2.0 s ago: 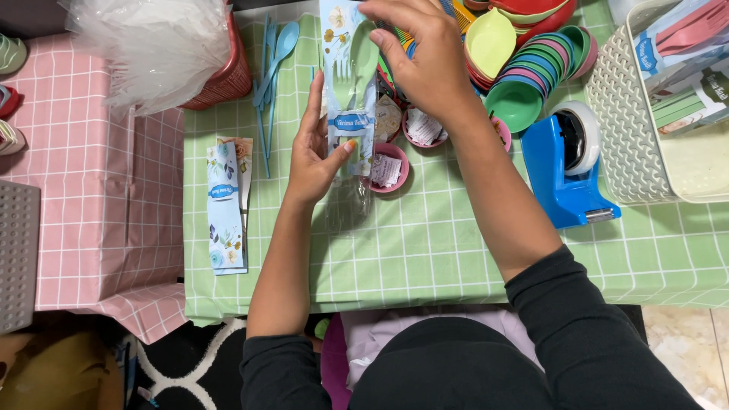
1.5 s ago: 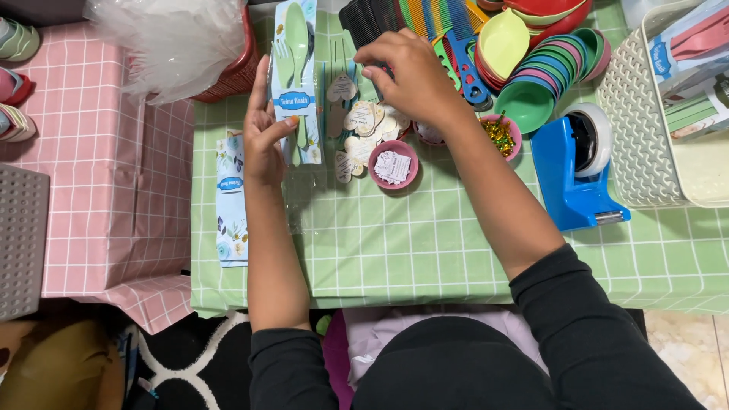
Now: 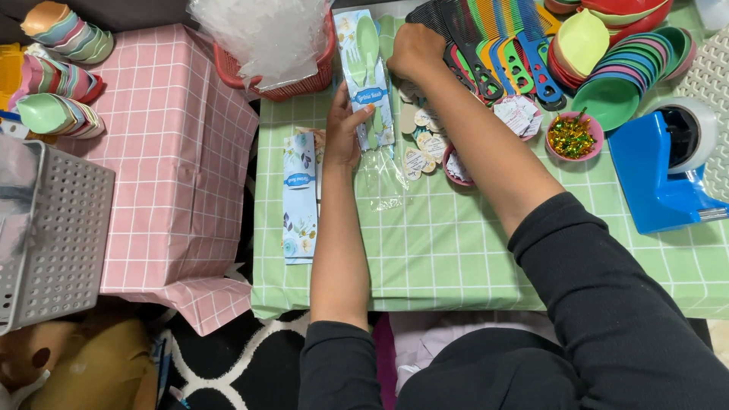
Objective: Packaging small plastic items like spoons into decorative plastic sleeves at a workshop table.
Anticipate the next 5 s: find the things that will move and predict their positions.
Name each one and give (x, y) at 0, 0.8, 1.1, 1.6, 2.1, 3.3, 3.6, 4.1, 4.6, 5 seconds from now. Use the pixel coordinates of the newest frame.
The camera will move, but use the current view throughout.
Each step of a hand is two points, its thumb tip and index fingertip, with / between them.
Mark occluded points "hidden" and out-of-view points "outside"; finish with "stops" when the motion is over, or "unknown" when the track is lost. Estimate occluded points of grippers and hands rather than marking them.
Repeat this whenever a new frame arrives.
floral cutlery pack in clear sleeve: (364, 81) (363, 85) (370, 86) (381, 86) (386, 86) (391, 88) (391, 89) (394, 90) stops
green plastic chopstick: hidden hidden (470, 20) (401, 1) (388, 10) (383, 17) (385, 18) (388, 25) (385, 36) (394, 43)
left hand: (372, 106)/(357, 76) (370, 113)/(354, 81) (368, 115)/(364, 80) (378, 121)/(367, 93) (382, 120)/(377, 87) stops
right hand: (394, 61)/(404, 54) outside outside outside (385, 7)/(379, 14) (378, 33)/outside (380, 42)/outside (387, 43)/outside (387, 43)/(379, 10) (390, 18)/(402, 24)

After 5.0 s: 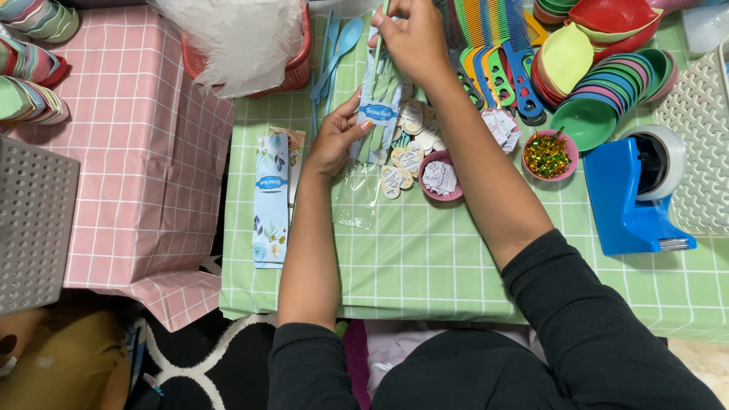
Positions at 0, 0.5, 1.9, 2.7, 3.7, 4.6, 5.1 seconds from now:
floral cutlery pack in clear sleeve: (382, 93) (379, 92) (336, 82) (342, 85) (341, 85) (344, 86) (356, 86)
green plastic chopstick: (379, 41) (381, 48) (320, 76) (327, 79) (327, 78) (330, 81) (343, 82)
green plastic chopstick: hidden hidden hidden (381, 92) (381, 92) (403, 52) (417, 27)
left hand: (370, 124)/(363, 88) (369, 124)/(361, 89) (328, 113)/(326, 77) (331, 109)/(330, 78) (333, 108)/(332, 76) (335, 110)/(334, 78) (343, 112)/(339, 80)
right hand: (376, 14)/(388, 21) (382, 16)/(381, 33) (387, 31)/(380, 23) (427, 76)/(385, 65) (387, 87)/(386, 78) (376, 111)/(395, 109) (427, 5)/(420, 19)

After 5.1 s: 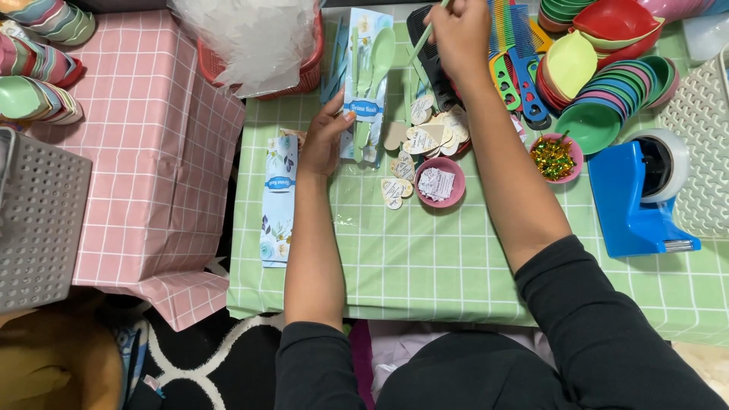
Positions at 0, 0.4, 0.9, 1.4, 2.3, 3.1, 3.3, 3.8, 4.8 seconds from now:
floral cutlery pack in clear sleeve: (366, 89) (383, 98) (384, 98) (384, 103) (392, 106) (393, 107) (392, 107) (387, 98) (373, 92)
green plastic chopstick: (353, 84) (373, 94) (372, 94) (377, 98) hidden hidden hidden hidden hidden
green plastic chopstick: (428, 31) (445, 19) (444, 18) (388, 29) (399, 45) (395, 49) (393, 49) (395, 62) (368, 89)
left hand: (353, 114)/(349, 83) (365, 126)/(364, 96) (366, 125)/(365, 96) (369, 128)/(366, 99) (376, 130)/(375, 100) (377, 129)/(374, 100) (376, 129)/(375, 101) (370, 123)/(366, 95) (361, 115)/(354, 87)
right hand: (437, 11)/(430, 24) outside/(445, 8) outside (401, 5)/(397, 3) (402, 12)/(402, 22) (394, 33)/(407, 27) (391, 36)/(393, 25) (402, 24)/(419, 19) (386, 33)/(383, 14)

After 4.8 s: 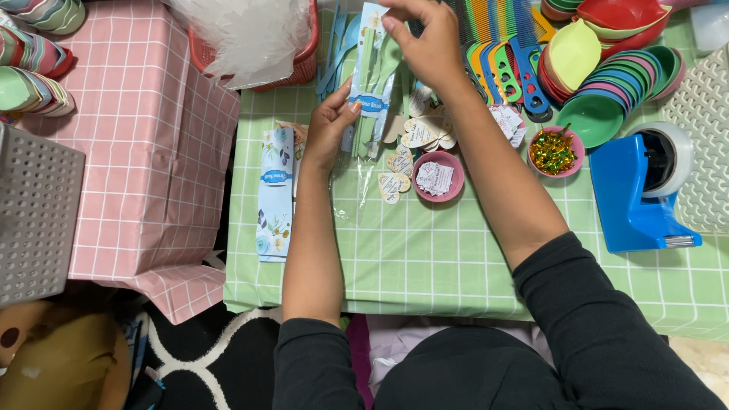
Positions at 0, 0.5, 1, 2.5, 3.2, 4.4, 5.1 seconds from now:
floral cutlery pack in clear sleeve: (371, 83) (364, 76) (361, 73) (567, 139) (553, 159) (535, 162) (515, 181)
green plastic chopstick: (366, 80) (353, 74) (350, 80) hidden hidden hidden hidden
left hand: (360, 106)/(352, 77) (359, 106)/(341, 71) (357, 100)/(340, 66) (553, 142)/(560, 118) (545, 144)/(552, 123) (549, 162)/(544, 123) (553, 157)/(546, 114)
right hand: (384, 21)/(382, 1) (395, 15)/outside (379, 24)/(361, 0) (622, 98)/(606, 84) (604, 117)/(605, 77) (588, 107)/(589, 92) (550, 126)/(553, 115)

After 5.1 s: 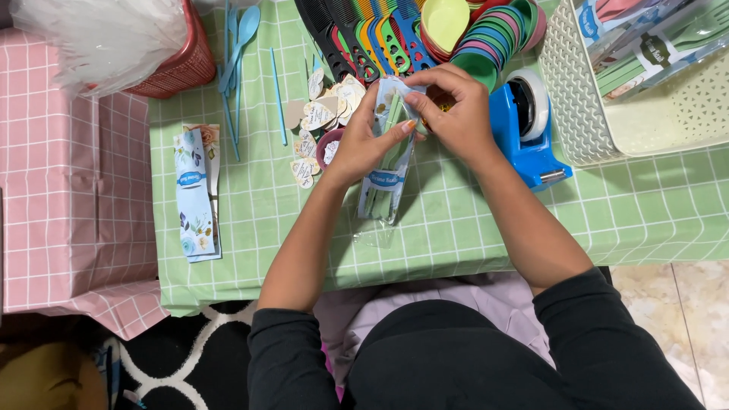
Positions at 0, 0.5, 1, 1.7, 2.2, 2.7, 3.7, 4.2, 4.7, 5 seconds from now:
floral cutlery pack in clear sleeve: (388, 149) (391, 138) (390, 147) (400, 130) (388, 104) (388, 104) (375, 102) (379, 109) (376, 104) (380, 92)
left hand: (413, 121)/(405, 83) (420, 137)/(399, 89) (418, 139)/(400, 82) (416, 134)/(410, 90) (403, 112)/(394, 85) (403, 112)/(391, 81) (391, 103)/(371, 69) (392, 106)/(371, 66) (386, 102)/(372, 69) (389, 103)/(385, 84)
right hand: (405, 93)/(405, 82) (422, 76)/(421, 72) (409, 87)/(410, 81) (431, 67)/(442, 71) (413, 51)/(398, 37) (406, 53)/(423, 52) (383, 46)/(382, 24) (390, 43)/(394, 35) (379, 55)/(395, 54) (383, 12)/(395, 17)

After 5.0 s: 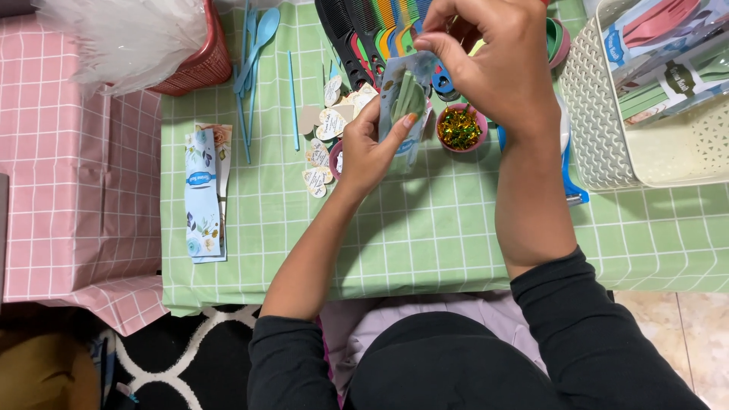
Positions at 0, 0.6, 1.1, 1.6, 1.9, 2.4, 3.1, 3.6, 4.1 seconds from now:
floral cutlery pack in clear sleeve: (404, 108) (385, 103) (398, 123) (404, 134) (409, 129) (407, 142) (415, 161) (416, 156) (417, 144)
left hand: (412, 119)/(408, 98) (390, 104)/(383, 97) (355, 91)/(313, 60) (340, 84)/(334, 92) (343, 95)/(333, 102) (356, 120)/(350, 122) (388, 150)/(368, 132) (386, 137)/(373, 115) (384, 125)/(319, 79)
right hand: (417, 30)/(429, 36) (409, 78)/(424, 66) (413, 153)/(424, 145) (431, 153)/(427, 142) (440, 143)/(428, 121) (420, 147)/(421, 144) (412, 179)/(407, 169) (413, 169)/(405, 137) (414, 160)/(417, 117)

